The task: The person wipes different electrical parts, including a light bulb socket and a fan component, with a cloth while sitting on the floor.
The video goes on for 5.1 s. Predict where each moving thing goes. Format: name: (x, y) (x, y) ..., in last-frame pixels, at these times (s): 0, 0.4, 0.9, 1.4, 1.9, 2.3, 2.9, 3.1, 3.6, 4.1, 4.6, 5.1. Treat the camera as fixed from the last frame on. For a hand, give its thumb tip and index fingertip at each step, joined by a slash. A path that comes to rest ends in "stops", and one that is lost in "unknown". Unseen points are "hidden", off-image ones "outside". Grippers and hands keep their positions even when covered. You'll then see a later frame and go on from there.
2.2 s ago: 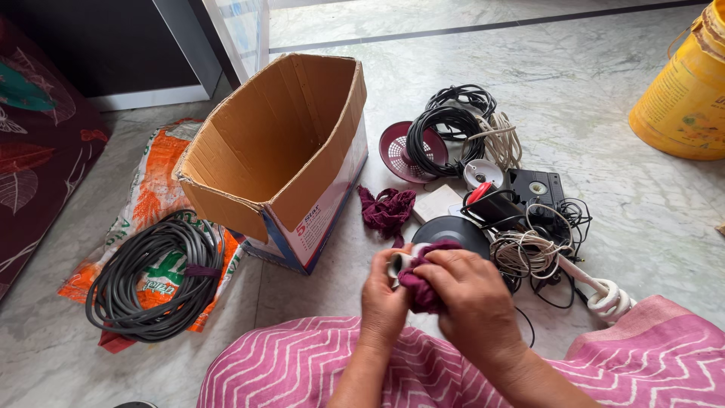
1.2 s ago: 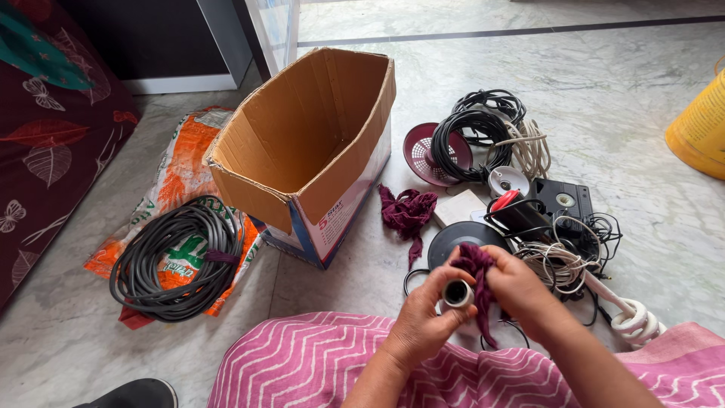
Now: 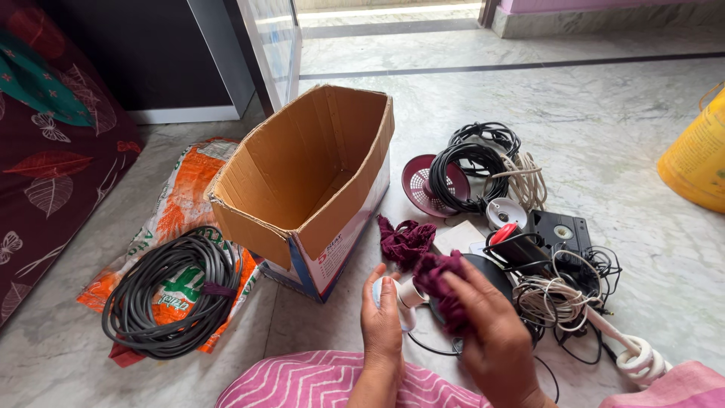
maroon wiping cloth: (442, 286) (484, 353) (431, 317) (439, 310) (476, 326) (429, 333) (420, 295) (446, 293) (432, 234) (505, 239) (434, 293) (392, 276)
white bulb socket with bluish rim: (399, 295) (468, 323) (417, 294) (421, 298) (417, 302) (419, 290) (407, 300) (420, 300) (414, 201) (472, 194) (411, 267) (378, 268)
open cardboard box: (308, 187) (308, 187) (308, 187) (308, 187) (308, 187) (308, 187) (308, 187) (308, 187) (308, 187) (315, 201) (274, 205) (222, 180)
left hand: (385, 280)/(385, 266) (481, 332)/(481, 294) (405, 273)/(440, 267) (429, 277)/(435, 275) (416, 280)/(418, 271) (402, 275)/(406, 260) (371, 269)/(391, 262) (393, 254)/(407, 253) (372, 170)/(340, 138) (309, 249)/(311, 243) (291, 232)/(297, 232) (258, 174)/(252, 157)
right hand: (476, 320)/(454, 273) (459, 320)/(450, 299) (444, 318)/(438, 292) (452, 313)/(450, 290) (480, 297)/(472, 313) (452, 344)/(438, 306) (449, 327)/(427, 301) (464, 301)/(448, 282) (429, 219)/(433, 184) (500, 211)/(497, 170) (422, 274)/(419, 246) (386, 272)/(389, 250)

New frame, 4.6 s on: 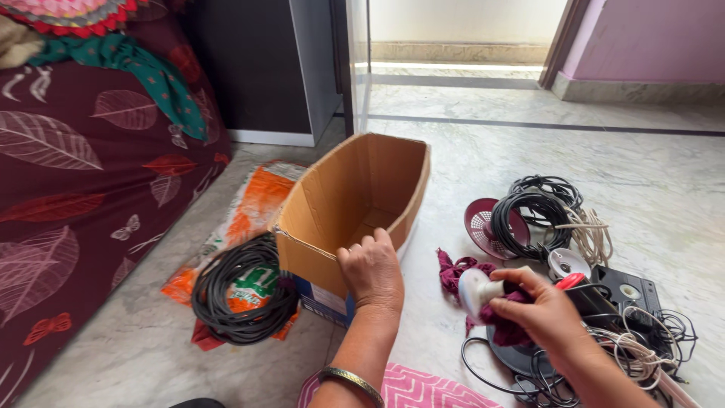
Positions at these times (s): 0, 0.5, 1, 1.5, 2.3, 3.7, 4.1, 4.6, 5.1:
maroon wiping cloth: (510, 315) (457, 300) (454, 275) (452, 253) (490, 260) (555, 373) (531, 330) (524, 357) (508, 347)
white bulb socket with bluish rim: (479, 292) (437, 293) (411, 287) (387, 283) stops
white bulb socket: (568, 265) (568, 265) (568, 265) (568, 265) hidden (486, 322) (498, 347) (465, 315) (472, 313)
open cardboard box: (353, 221) (308, 194) stops
left hand: (375, 246)/(380, 246) (351, 192)/(349, 178) (415, 224)/(429, 216) (438, 253)/(455, 223) (506, 266)/(495, 232) (492, 334)/(496, 336) (501, 348)/(505, 343) (466, 321)/(473, 319) (475, 323)/(479, 323)
right hand: (490, 300)/(487, 275) (446, 297)/(449, 277) (397, 276)/(405, 265) (444, 262)/(443, 252) (538, 264)/(557, 256) (559, 345)/(546, 339) (565, 364)/(546, 307) (551, 368)/(527, 338) (514, 374)/(514, 340)

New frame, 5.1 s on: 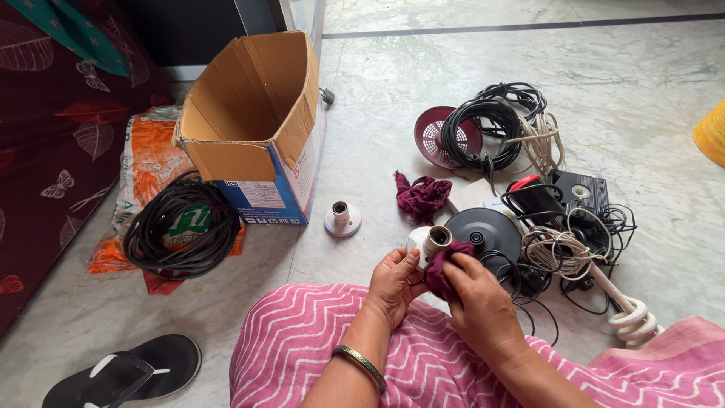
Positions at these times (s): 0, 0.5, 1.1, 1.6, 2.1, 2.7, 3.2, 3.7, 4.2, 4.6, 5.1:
maroon wiping cloth: (444, 269) (435, 288) (478, 243) (444, 257) (477, 231) (475, 244) (443, 245) (479, 245) (443, 264) (435, 269) (474, 230)
white bulb socket: (431, 243) (438, 246) (456, 249) (456, 244) (455, 240) (451, 237) (445, 243) (438, 249) (427, 267) (416, 268) (421, 262)
left hand: (416, 249)/(422, 250) (432, 261)/(437, 266) (457, 268)/(454, 257) (431, 250)/(437, 248) (442, 245)/(447, 242) (452, 258)/(455, 231) (441, 259)/(450, 242) (450, 250)/(422, 212) (405, 238)/(422, 252) (399, 241)/(422, 247) (400, 248)/(413, 246)
right hand: (444, 292)/(445, 261) (455, 285)/(435, 246) (476, 256)/(477, 240) (442, 290)/(443, 247) (452, 262)/(468, 244) (461, 257)/(461, 234) (477, 263)/(462, 216) (479, 260)/(472, 246) (466, 271)/(445, 237) (450, 272)/(443, 261) (503, 232)/(499, 215)

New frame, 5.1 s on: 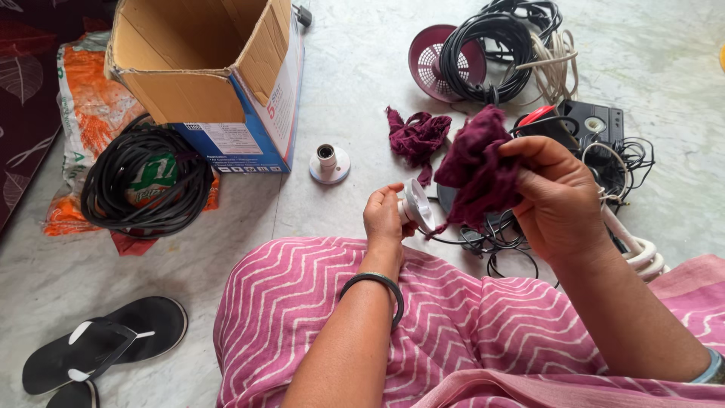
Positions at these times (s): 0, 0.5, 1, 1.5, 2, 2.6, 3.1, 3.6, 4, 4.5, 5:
maroon wiping cloth: (478, 168) (444, 186) (482, 178) (475, 176) (459, 179) (456, 178) (466, 166) (447, 151) (451, 140) (509, 141) (449, 161)
white bulb socket: (416, 207) (425, 218) (399, 203) (415, 194) (415, 207) (420, 210) (423, 213) (417, 191) (416, 184) (407, 183) (426, 205)
left hand: (391, 192)/(406, 189) (416, 188)/(429, 164) (377, 186)/(388, 161) (425, 149)/(440, 139) (422, 172)/(424, 156) (428, 165)/(426, 162) (456, 169)/(449, 146) (428, 141)/(434, 142) (420, 132)/(426, 133) (417, 132)/(422, 137) (448, 154)/(453, 161)
right hand: (514, 168)/(510, 148) (456, 191)/(453, 169) (513, 146)/(514, 133) (491, 146)/(488, 132) (491, 151)/(484, 145) (478, 165)/(479, 162) (490, 136)/(483, 128) (493, 128)/(499, 136) (495, 138)/(495, 127) (514, 133)/(511, 123) (468, 146)/(479, 140)

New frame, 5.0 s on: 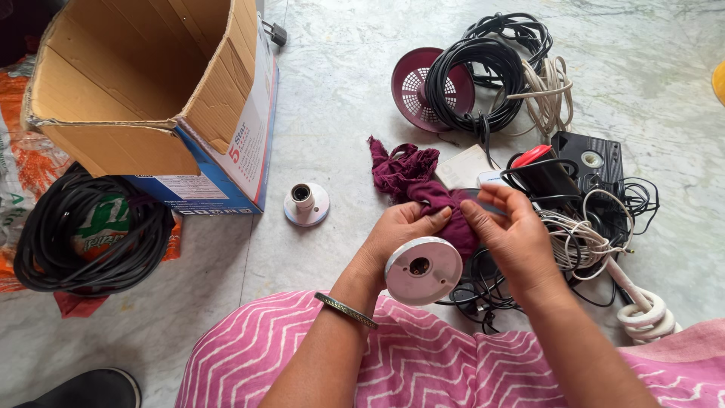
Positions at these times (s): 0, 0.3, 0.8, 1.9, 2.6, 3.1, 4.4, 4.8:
maroon wiping cloth: (447, 218) (466, 230) (378, 315) (473, 287) (515, 267) (472, 284) (468, 283) (515, 245)
white bulb socket: (423, 270) (413, 278) (399, 260) (436, 270) (464, 274) (438, 266) (418, 257) (490, 306)
left hand: (447, 211)/(452, 217) (414, 202)/(433, 217) (368, 246)/(400, 251) (438, 257)/(422, 243) (474, 294)/(448, 257) (408, 244)/(438, 264) (417, 243)/(410, 247) (494, 322)/(483, 292)
right hand: (470, 203)/(482, 193) (471, 231)/(461, 209) (413, 368)/(390, 354) (482, 273)/(467, 249) (498, 257)/(490, 241) (488, 307)/(466, 267) (478, 300)/(475, 275) (508, 251)/(502, 236)

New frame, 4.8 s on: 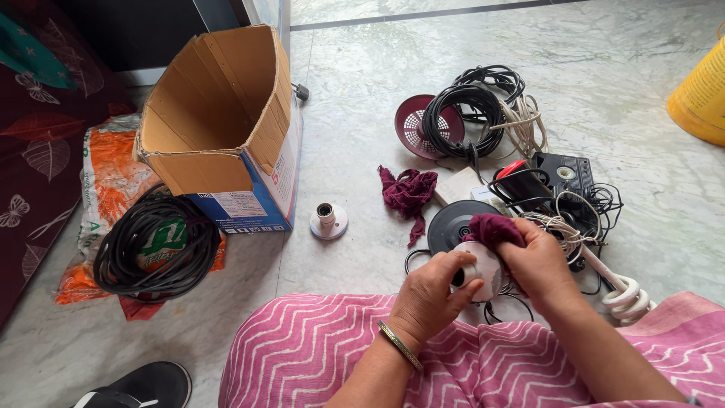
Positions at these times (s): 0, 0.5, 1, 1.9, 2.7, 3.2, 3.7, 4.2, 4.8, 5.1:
maroon wiping cloth: (495, 231) (466, 253) (467, 260) (469, 260) (473, 250) (455, 264) (440, 266) (468, 273) (470, 274) (447, 263)
white bulb socket: (475, 272) (429, 252) (432, 243) (430, 257) (426, 262) (417, 257) (410, 262) (429, 259) (435, 260) (417, 262)
left hand: (479, 284)/(469, 261) (437, 247)/(426, 251) (445, 248)/(425, 238) (384, 224)/(418, 215) (408, 227)/(429, 217) (396, 223)/(418, 218) (394, 225)/(417, 225) (422, 216)/(430, 202) (430, 232)/(435, 212) (406, 223)/(429, 222)
right hand: (490, 236)/(485, 226) (473, 263)/(473, 246) (464, 264)/(473, 252) (465, 264)/(459, 252) (485, 244)/(480, 225) (456, 270)/(455, 260) (447, 272)/(441, 262) (456, 265)/(457, 260) (463, 264)/(458, 257) (456, 271)/(451, 259)

